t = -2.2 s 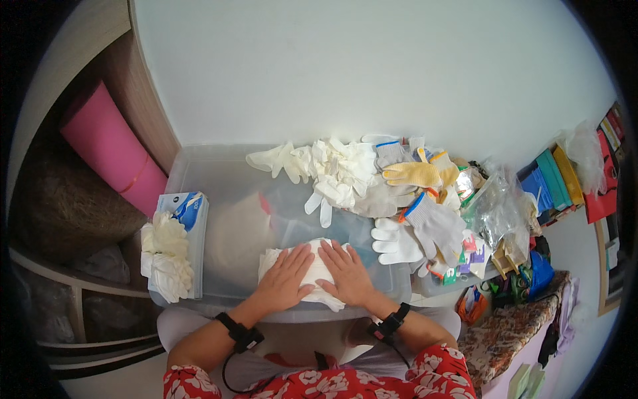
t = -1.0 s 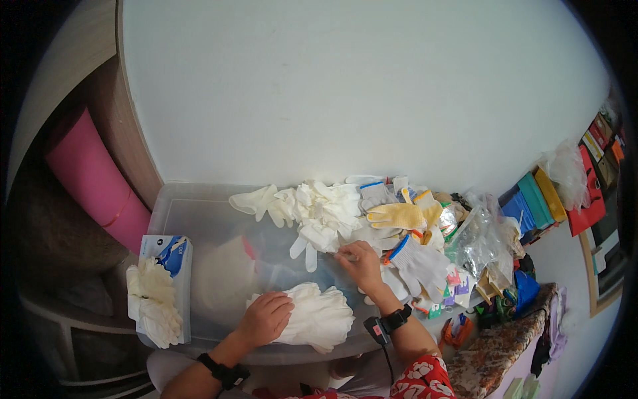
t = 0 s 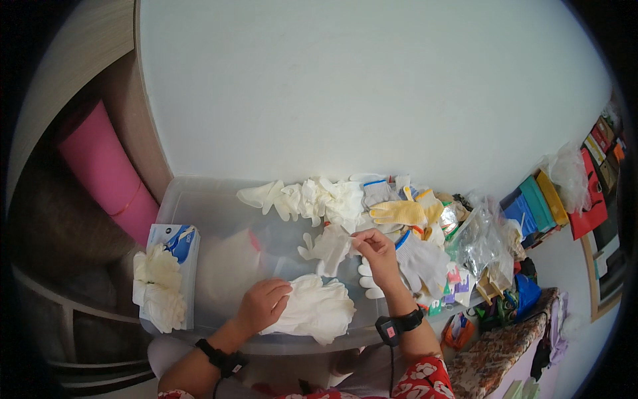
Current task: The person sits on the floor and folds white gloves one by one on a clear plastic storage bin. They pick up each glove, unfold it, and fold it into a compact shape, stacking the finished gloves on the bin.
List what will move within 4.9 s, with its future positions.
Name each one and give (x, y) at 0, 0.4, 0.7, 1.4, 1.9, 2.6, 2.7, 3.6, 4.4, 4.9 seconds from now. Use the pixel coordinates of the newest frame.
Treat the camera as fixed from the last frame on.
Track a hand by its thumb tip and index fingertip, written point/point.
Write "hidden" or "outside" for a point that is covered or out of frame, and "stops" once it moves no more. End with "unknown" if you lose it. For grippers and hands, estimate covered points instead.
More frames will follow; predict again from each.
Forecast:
white latex glove: (333, 248) (325, 280) (313, 296) (290, 298) (318, 270) (290, 308) (289, 304) (323, 308) (301, 305) (302, 304)
left hand: (287, 297)/(290, 290) (292, 298)/(294, 279) (295, 300)/(305, 290) (283, 306)/(289, 287) (278, 285)/(286, 281) (276, 299)/(294, 291) (274, 298)/(287, 289) (292, 306)/(298, 302) (265, 299)/(259, 295) (272, 297)/(281, 283)
right hand: (353, 242)/(355, 240) (353, 261)/(350, 265) (340, 283)/(336, 283) (310, 301)/(304, 291) (318, 291)/(314, 283) (318, 282)/(299, 277) (309, 289)/(297, 289) (338, 287)/(341, 287) (321, 274)/(323, 270) (325, 270)/(325, 265)

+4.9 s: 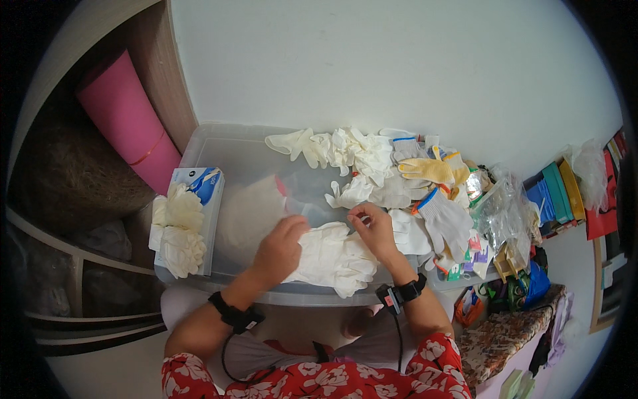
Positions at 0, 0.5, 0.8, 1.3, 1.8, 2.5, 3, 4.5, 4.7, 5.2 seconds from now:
white latex glove: (353, 193) (353, 193) (353, 193) (353, 193) (353, 193) (353, 193) (353, 193) (350, 195) (352, 195) (363, 184)
left hand: (295, 243)/(306, 228) (317, 266)/(314, 235) (316, 266)/(313, 236) (324, 258)/(327, 229) (311, 258)/(315, 229) (312, 257)/(312, 228) (310, 260)/(310, 229) (324, 221)/(329, 223) (325, 222)/(329, 224) (324, 214)/(328, 211)
right hand: (350, 220)/(350, 215) (320, 261)/(325, 232) (323, 263)/(332, 232) (318, 262)/(326, 230) (313, 271)/(327, 231) (314, 273)/(327, 233) (315, 274)/(328, 233) (363, 199)/(365, 204) (362, 198)/(364, 207) (378, 181)/(378, 186)

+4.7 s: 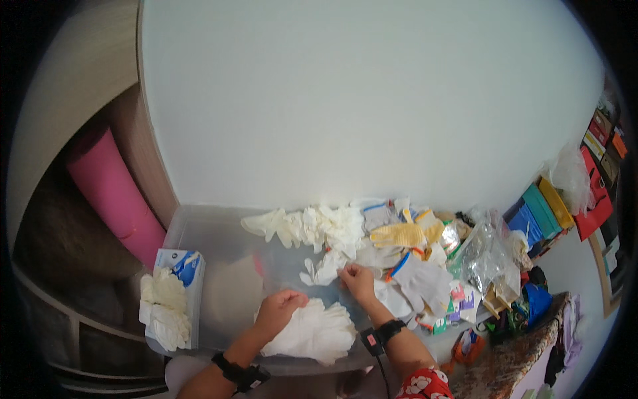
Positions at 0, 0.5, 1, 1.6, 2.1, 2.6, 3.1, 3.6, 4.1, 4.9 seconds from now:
white latex glove: (328, 267) (334, 261) (319, 289) (300, 299) (318, 297) (293, 298) (310, 311) (307, 323) (311, 322) (320, 329)
left hand: (301, 299)/(305, 300) (299, 292)/(303, 289) (309, 301)/(317, 291) (290, 278)/(288, 274) (281, 272)/(284, 271) (280, 271)/(307, 275) (294, 292)/(316, 284) (297, 300)/(294, 284) (301, 312)/(308, 285) (293, 324)/(299, 307)
right hand: (338, 269)/(342, 277) (348, 256)/(349, 260) (331, 274)/(328, 276) (308, 300)/(301, 297) (333, 273)/(318, 281) (306, 321)/(300, 305) (334, 284)/(313, 286) (321, 323)/(313, 318) (322, 324)/(312, 311) (329, 318)/(328, 313)

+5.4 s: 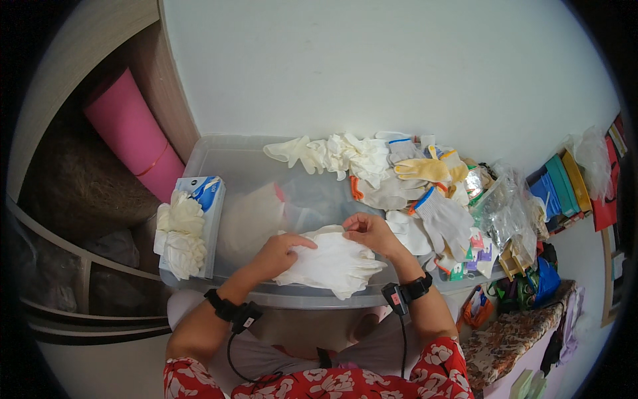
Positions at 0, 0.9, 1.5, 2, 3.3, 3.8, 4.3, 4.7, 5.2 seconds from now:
white latex glove: (332, 258) (317, 258) (326, 257) stops
left hand: (294, 254)/(311, 238) (284, 263)/(289, 246) (303, 256)/(313, 240) (318, 270)/(316, 240) stops
right hand: (345, 236)/(344, 227) (332, 231)/(337, 225) (331, 235)/(330, 228) (323, 262)/(330, 232) (326, 262)/(332, 232) (327, 261)/(333, 232) (312, 277)/(316, 239) (321, 280)/(329, 239) (321, 278)/(328, 239)

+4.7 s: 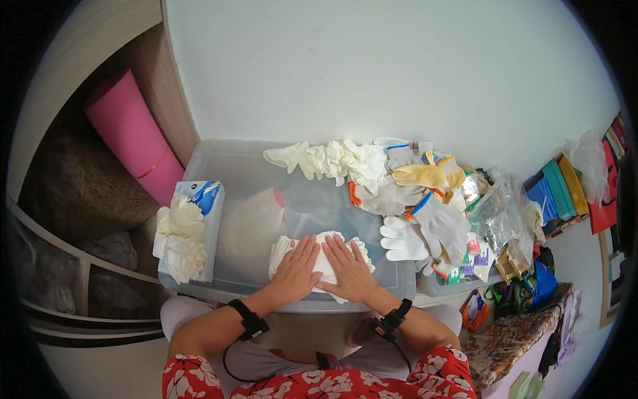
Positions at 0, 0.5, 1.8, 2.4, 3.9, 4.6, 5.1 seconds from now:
white latex glove: (369, 173) (369, 173) (369, 173) (369, 173) (364, 193) (324, 224) (316, 248)
left hand: (318, 275)/(316, 246) (328, 270)/(326, 241) (324, 275)/(323, 245) (316, 254)/(318, 246) (312, 241)/(314, 236) (303, 229)/(306, 218) (314, 245)/(318, 239)
right hand: (319, 285)/(327, 244) (319, 282)/(326, 244) (323, 285)/(331, 245) (359, 235)/(358, 227) (384, 187)/(388, 189) (356, 213)/(359, 213) (315, 262)/(317, 210)

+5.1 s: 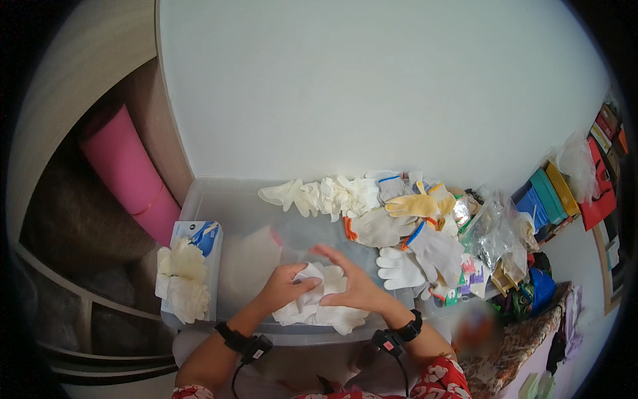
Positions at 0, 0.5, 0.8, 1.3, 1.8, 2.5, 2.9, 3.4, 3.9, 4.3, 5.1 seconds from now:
white latex glove: (319, 285) (316, 280) (330, 281) (340, 273) (350, 283) (299, 276) (314, 308) (343, 304) (325, 297) (321, 296) (332, 295)
left hand: (316, 282)/(319, 275) (311, 290)/(316, 271) (300, 269)/(302, 249) (292, 259)/(295, 247) (306, 272)/(303, 255) (291, 257)/(300, 256) (316, 291)/(323, 288) (318, 304)/(325, 283) (294, 289)/(294, 273) (285, 286)/(287, 275) (325, 305)/(317, 275)
right hand: (319, 298)/(317, 250) (323, 295)/(318, 281) (333, 276)/(327, 269) (348, 268)/(344, 260) (355, 261)/(345, 251) (330, 299)/(319, 275) (326, 302)/(316, 277) (359, 294)/(355, 286) (344, 273)/(342, 269) (342, 272)/(345, 265) (363, 284)/(359, 282)

